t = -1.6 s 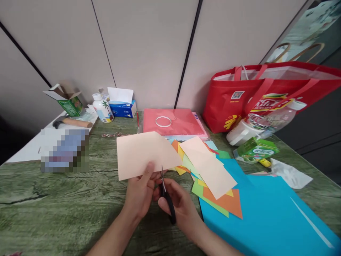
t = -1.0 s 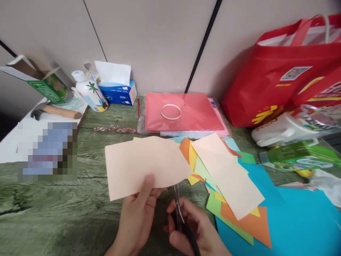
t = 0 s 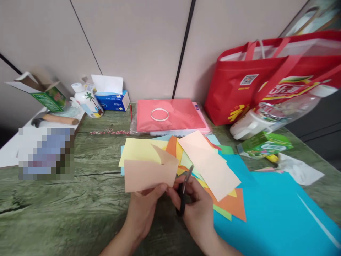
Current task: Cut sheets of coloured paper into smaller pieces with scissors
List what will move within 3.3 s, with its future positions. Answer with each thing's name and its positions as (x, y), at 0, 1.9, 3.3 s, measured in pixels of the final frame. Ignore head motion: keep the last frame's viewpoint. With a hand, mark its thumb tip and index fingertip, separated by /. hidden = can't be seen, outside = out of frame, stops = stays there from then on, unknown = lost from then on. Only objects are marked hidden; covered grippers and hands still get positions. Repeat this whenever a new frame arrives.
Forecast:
peach paper sheet: (153, 174) (169, 185) (157, 147)
black-handled scissors: (183, 191) (195, 178) (178, 189)
left hand: (166, 184)/(163, 173) (154, 183)/(160, 177) (163, 155)/(162, 147)
right hand: (169, 189)/(175, 186) (179, 183)/(182, 172) (168, 199)/(168, 181)

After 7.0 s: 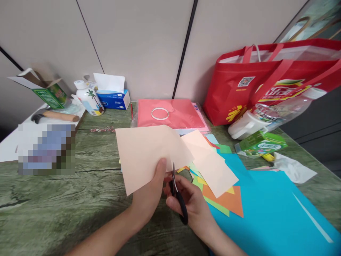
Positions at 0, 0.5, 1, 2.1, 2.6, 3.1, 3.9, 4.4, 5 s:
peach paper sheet: hidden hidden (151, 154) hidden (155, 158) (156, 159) (156, 159) (158, 159) (158, 159)
right hand: (165, 201)/(163, 180) (165, 202)/(165, 184) (164, 200)/(165, 184) (164, 199)/(167, 187) (166, 196)/(170, 185) (165, 197)/(172, 190) (165, 197)/(170, 189) (164, 199)/(173, 187) (163, 197)/(175, 192)

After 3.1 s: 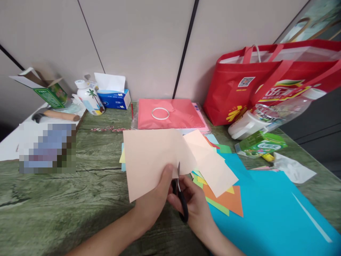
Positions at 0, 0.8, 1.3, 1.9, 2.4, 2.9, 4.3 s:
peach paper sheet: (156, 158) (156, 158) (159, 159) (159, 159) (159, 159) (164, 153) (172, 143)
black-handled scissors: (180, 193) (180, 191) (181, 192) (181, 191) (181, 191) (187, 188) (201, 174)
left hand: (167, 165)/(169, 165) (170, 164)/(164, 158) (173, 167)/(168, 161) (172, 167)/(165, 159) (172, 168)/(168, 162) (185, 189)/(187, 196) (163, 155)/(166, 145)
right hand: (165, 196)/(172, 189) (165, 196)/(170, 188) (165, 198)/(173, 186) (164, 196)/(175, 191) (165, 195)/(172, 188) (170, 189)/(177, 185) (189, 170)/(190, 163)

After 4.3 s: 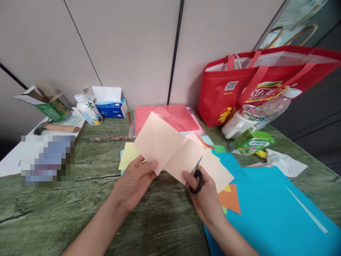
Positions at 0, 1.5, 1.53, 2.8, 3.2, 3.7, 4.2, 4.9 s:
peach paper sheet: (166, 147) (147, 157) stops
black-handled scissors: (196, 175) (173, 196) stops
left hand: (158, 159)/(160, 149) (160, 170)/(163, 171) (160, 170)/(163, 171) (160, 169)/(164, 175) (160, 172)/(162, 171) stops
right hand: (184, 172)/(186, 165) (164, 206)/(162, 190) (165, 206)/(162, 189) (163, 208)/(162, 190) (162, 205)/(162, 190) (161, 206)/(162, 192) (160, 209)/(163, 193) (160, 205)/(163, 189)

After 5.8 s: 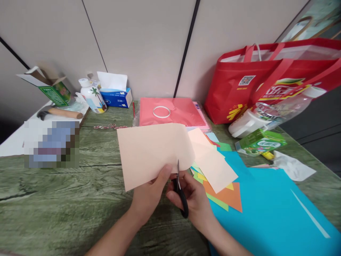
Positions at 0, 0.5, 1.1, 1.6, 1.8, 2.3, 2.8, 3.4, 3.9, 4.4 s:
peach paper sheet: (155, 152) (155, 152) (154, 152) (161, 155) (160, 154) (160, 154) (161, 154) (160, 154) (164, 155) (165, 157)
left hand: (167, 166)/(165, 161) (167, 165)/(167, 164) (162, 163)/(161, 159) (167, 167)/(166, 166) (167, 166)/(163, 162) (166, 164)/(159, 160) (165, 165)/(158, 159) (162, 163)/(157, 158) (163, 163)/(154, 156) (162, 164)/(153, 158)

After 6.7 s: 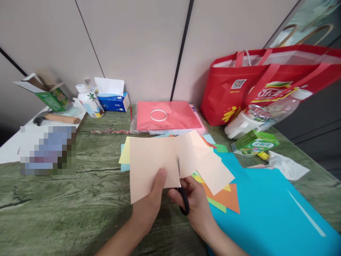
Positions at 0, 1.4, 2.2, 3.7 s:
peach paper sheet: (161, 163) (158, 155) (155, 154) (159, 162)
left hand: (162, 170)/(154, 163) (154, 163)/(153, 159) (153, 158)/(148, 148) (164, 167)/(160, 167)
right hand: (166, 193)/(170, 181) (164, 196)/(168, 186) (169, 200)/(161, 171) (174, 189)/(170, 189)

